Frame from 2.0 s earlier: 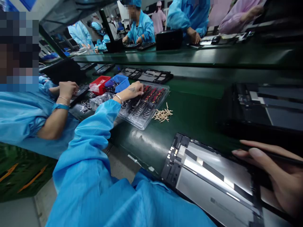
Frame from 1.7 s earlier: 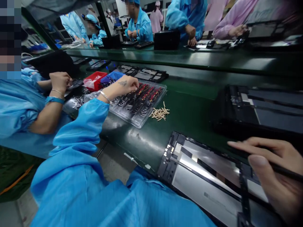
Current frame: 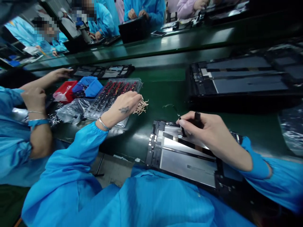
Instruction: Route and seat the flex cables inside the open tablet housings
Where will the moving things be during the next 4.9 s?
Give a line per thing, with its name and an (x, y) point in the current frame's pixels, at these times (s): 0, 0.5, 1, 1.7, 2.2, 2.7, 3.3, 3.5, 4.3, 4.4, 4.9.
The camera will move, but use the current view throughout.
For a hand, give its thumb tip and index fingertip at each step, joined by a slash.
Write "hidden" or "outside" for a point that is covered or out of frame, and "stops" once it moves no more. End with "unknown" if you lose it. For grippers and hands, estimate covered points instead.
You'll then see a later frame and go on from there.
black tweezers: (197, 118) (199, 123) (218, 116) (231, 117) hidden hidden (220, 137) (209, 135) (234, 137) (233, 136) (230, 136)
thin black flex cable: (176, 112) (176, 112) (189, 110) (198, 112) hidden hidden (185, 131) (175, 118) (200, 135) stops
left hand: (139, 101)/(141, 102) (182, 112)/(182, 116) (189, 130)/(182, 120) (191, 110)/(190, 111) (122, 156)/(126, 153) (124, 165)/(130, 158) (177, 133)/(172, 135) (181, 129)/(179, 131) (178, 130)/(181, 128) (179, 131)/(182, 130) (179, 135)/(186, 132)
right hand: (180, 121)/(181, 127) (178, 124)/(178, 130) (190, 114)/(188, 116) (195, 114)/(194, 120) unknown

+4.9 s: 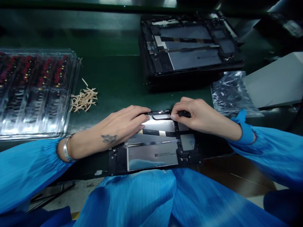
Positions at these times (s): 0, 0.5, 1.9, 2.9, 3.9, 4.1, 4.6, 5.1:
black tweezers: (184, 114) (183, 113) (181, 115) (177, 171) (293, 200) outside (249, 148) (246, 145)
open tablet housing: (155, 143) (155, 143) (155, 143) (153, 144) hidden hidden (199, 126) (196, 131)
left hand: (142, 126)/(148, 120) (139, 123)/(149, 121) (140, 125)/(153, 120) (162, 109)/(158, 112) (181, 98)/(168, 108) (185, 144)/(156, 130) (156, 97)/(141, 122) (162, 98)/(143, 118)
right hand: (173, 116)/(173, 119) (172, 116)/(171, 118) (173, 115)/(175, 119) (174, 190)/(158, 151) (238, 150)/(253, 150) (278, 146)/outside (221, 131)/(222, 112) (219, 130)/(209, 115)

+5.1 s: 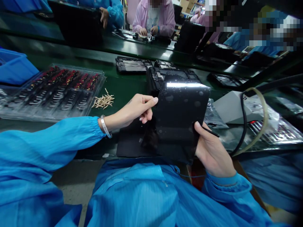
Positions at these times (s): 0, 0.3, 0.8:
black tweezers: (210, 131) (211, 132) (225, 141)
open tablet housing: (181, 120) (182, 120) (162, 128)
left hand: (162, 99)/(150, 109) (160, 99)/(150, 110) (163, 110)/(160, 103)
right hand: (195, 123)/(189, 115) (196, 123)/(190, 115) (187, 143)/(191, 132)

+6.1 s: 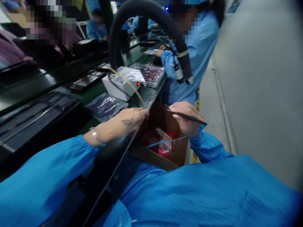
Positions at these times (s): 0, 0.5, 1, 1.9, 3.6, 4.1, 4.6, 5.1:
black tweezers: (187, 117) (200, 96) (93, 128) (25, 171) hidden hidden (5, 186) outside
left hand: (154, 116)/(160, 114) (182, 98)/(182, 90) (18, 189)/(29, 185) (28, 204)/(45, 190) outside outside unknown
right hand: (173, 113)/(172, 110) (203, 88)/(196, 93) (89, 125)/(87, 124) (18, 188)/(30, 183) unknown

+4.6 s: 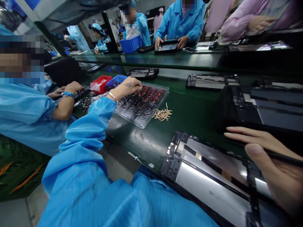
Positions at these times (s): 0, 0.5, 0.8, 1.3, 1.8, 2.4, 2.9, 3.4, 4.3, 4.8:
black tweezers: (279, 158) (226, 145) (255, 143) (240, 147) (229, 148) (230, 145) (232, 145) (270, 140) (285, 171) (278, 169)
thin black flex cable: hidden hidden (229, 135) (219, 142) (209, 133) (210, 136) (213, 128) (227, 129) (214, 150) (207, 152)
beige adhesive backing strip: hidden hidden (242, 125) (223, 127) (205, 125) hidden hidden hidden hidden hidden
left hand: (141, 89)/(141, 90) (210, 123)/(214, 121) (213, 165)/(220, 163) (214, 140)/(217, 140) (200, 125)/(194, 126) (195, 132)/(197, 128) (219, 136)/(214, 137) (217, 147)/(216, 131) (203, 128)/(201, 130) (134, 157)/(137, 156)
right hand: (245, 143)/(228, 138) (220, 129)/(204, 141) (228, 136)/(218, 142) (217, 141)/(213, 151) (210, 141)/(209, 152) (209, 139)/(207, 151) (211, 138)/(214, 156) (230, 131)/(226, 135) (231, 147)/(225, 149) unknown

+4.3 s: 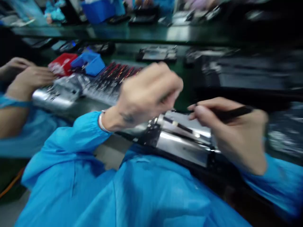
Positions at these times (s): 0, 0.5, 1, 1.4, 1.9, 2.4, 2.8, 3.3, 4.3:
black tweezers: (230, 114) (225, 114) (221, 114) (239, 110) (217, 115) (238, 119) (234, 126) (230, 126) (231, 124)
thin black flex cable: (182, 113) (177, 116) (171, 119) (198, 105) (183, 90) (195, 109) (200, 121) (198, 122) (200, 121)
left hand: (169, 91)/(169, 95) (117, 139)/(120, 137) (145, 135)/(147, 128) (192, 107)/(173, 116) (192, 102)/(181, 106) (170, 109)/(168, 109) (174, 108)/(175, 108) (177, 116)/(183, 114) (179, 117)/(183, 120)

